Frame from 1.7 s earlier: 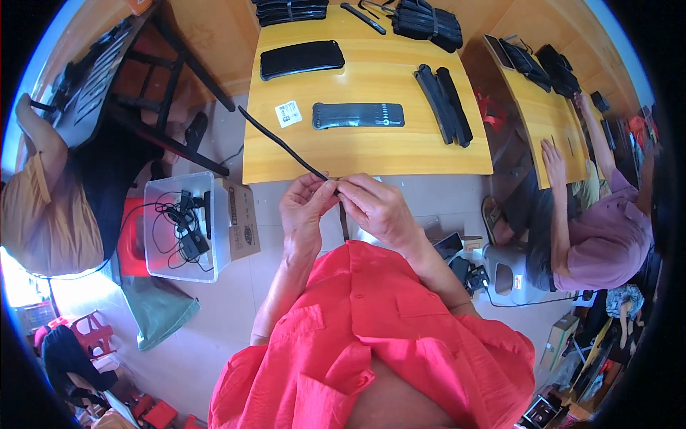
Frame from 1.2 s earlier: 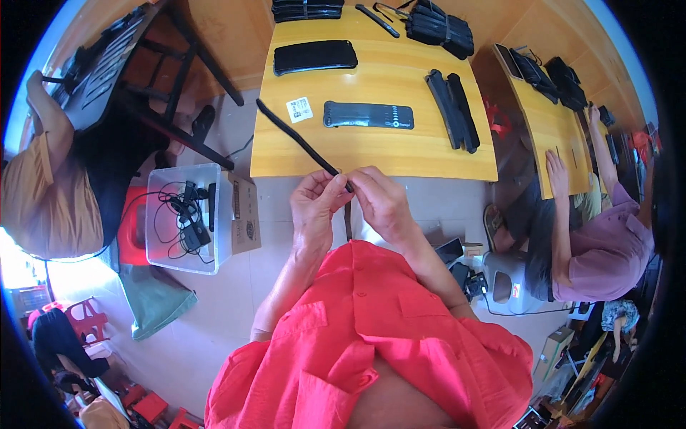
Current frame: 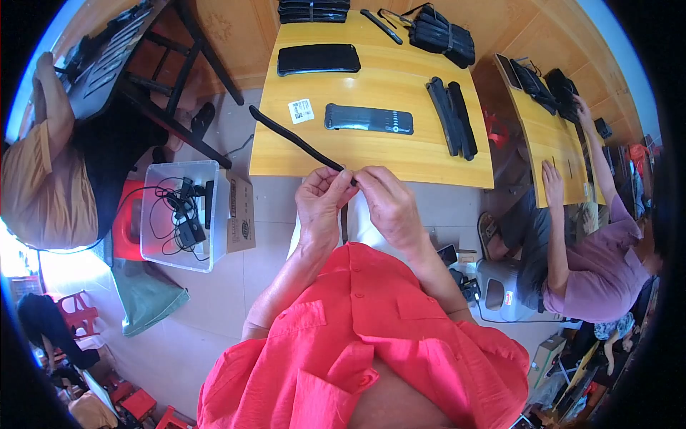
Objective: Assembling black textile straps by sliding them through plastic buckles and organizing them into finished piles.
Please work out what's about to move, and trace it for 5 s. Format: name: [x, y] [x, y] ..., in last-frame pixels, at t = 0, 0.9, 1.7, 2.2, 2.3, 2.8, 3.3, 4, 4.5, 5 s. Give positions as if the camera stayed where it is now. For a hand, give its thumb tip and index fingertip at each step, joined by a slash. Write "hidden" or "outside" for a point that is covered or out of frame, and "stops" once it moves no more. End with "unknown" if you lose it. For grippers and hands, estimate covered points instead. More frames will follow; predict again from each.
black hook-and-loop straps stuck together: [302, 144] [319, 138] [348, 167] [364, 190] [348, 196] [349, 230] [288, 163] [281, 137] stops
single black strap with logo: hidden hidden hidden [380, 186] [420, 169] [436, 178] [494, 174] [459, 192] [391, 185] [370, 145]
left hand: [344, 173]/[342, 169] [347, 185]/[342, 205] [341, 183]/[334, 219] [334, 201]/[314, 235] [308, 215]/[285, 246] [297, 262]/[270, 281] [258, 202]/[258, 231] [262, 176]/[270, 176] [361, 198]/[363, 195] [329, 142]/[328, 139]
right hand: [365, 188]/[360, 176] [353, 191]/[350, 189] [348, 199]/[355, 201] [407, 167]/[404, 187] [459, 153]/[453, 166] [501, 138]/[494, 148] [534, 151]/[531, 167] [484, 192]/[479, 186] [428, 179]/[423, 169] [416, 149]/[416, 148]

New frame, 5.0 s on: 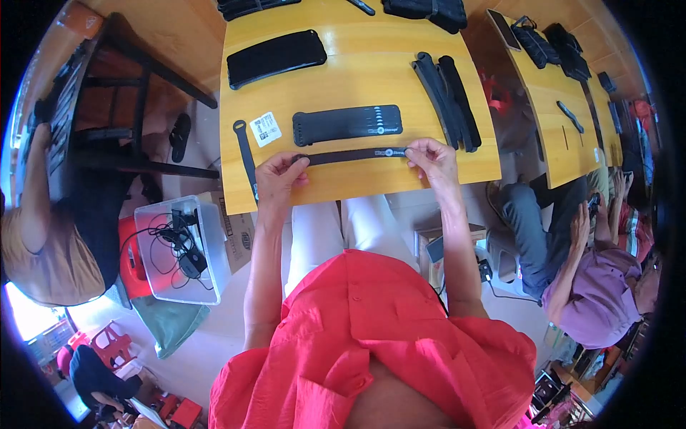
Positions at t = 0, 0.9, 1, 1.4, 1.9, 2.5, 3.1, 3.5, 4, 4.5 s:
single black strap with logo: [352, 154] [348, 141] stops
left hand: [304, 161]/[302, 156] [297, 147]/[295, 144] stops
right hand: [408, 150]/[407, 147] [403, 136]/[405, 131] stops

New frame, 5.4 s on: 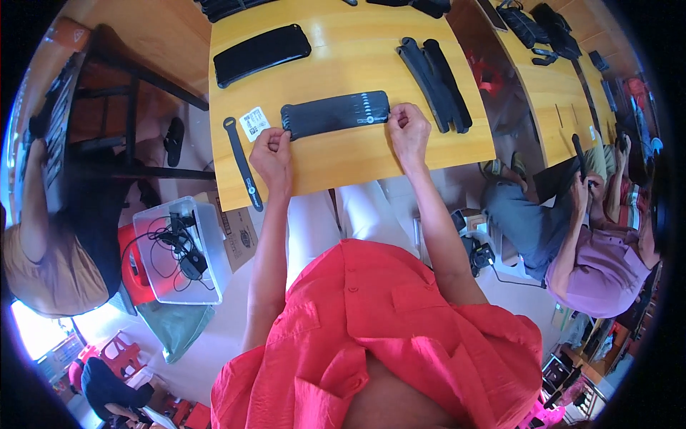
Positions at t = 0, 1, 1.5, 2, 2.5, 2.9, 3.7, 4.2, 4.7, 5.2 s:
black hook-and-loop straps stuck together: [242, 163] [242, 163] [242, 163] [246, 156] [278, 193] [260, 185] [254, 181] [246, 179] [247, 180] [256, 184]
left hand: [286, 134]/[283, 133] [330, 150]/[302, 118] [318, 175]/[284, 150] [265, 238]/[268, 228] [277, 206]/[300, 193] [300, 209]/[305, 196] [313, 213]/[305, 199] [313, 213]/[302, 200] [312, 214]/[300, 199] [305, 211]/[299, 195]
right hand: [396, 113]/[395, 112] [406, 103]/[403, 104] [392, 117]/[390, 116] [271, 195]/[254, 186] [307, 221]/[296, 208] [331, 229]/[325, 219] [338, 226]/[331, 220] [335, 226]/[328, 221] [333, 222]/[326, 218] [329, 215]/[323, 213]

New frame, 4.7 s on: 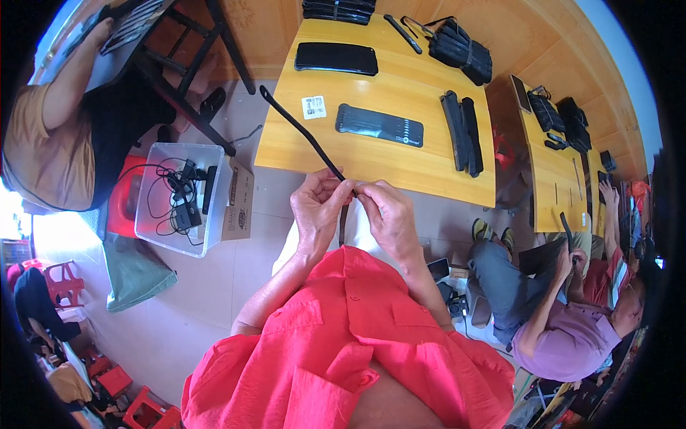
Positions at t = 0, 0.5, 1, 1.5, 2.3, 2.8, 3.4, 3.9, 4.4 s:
black hook-and-loop straps stuck together: [308, 134] [311, 142] [321, 150] [317, 151] [319, 154] [333, 148] [342, 146] [346, 146] [354, 153]

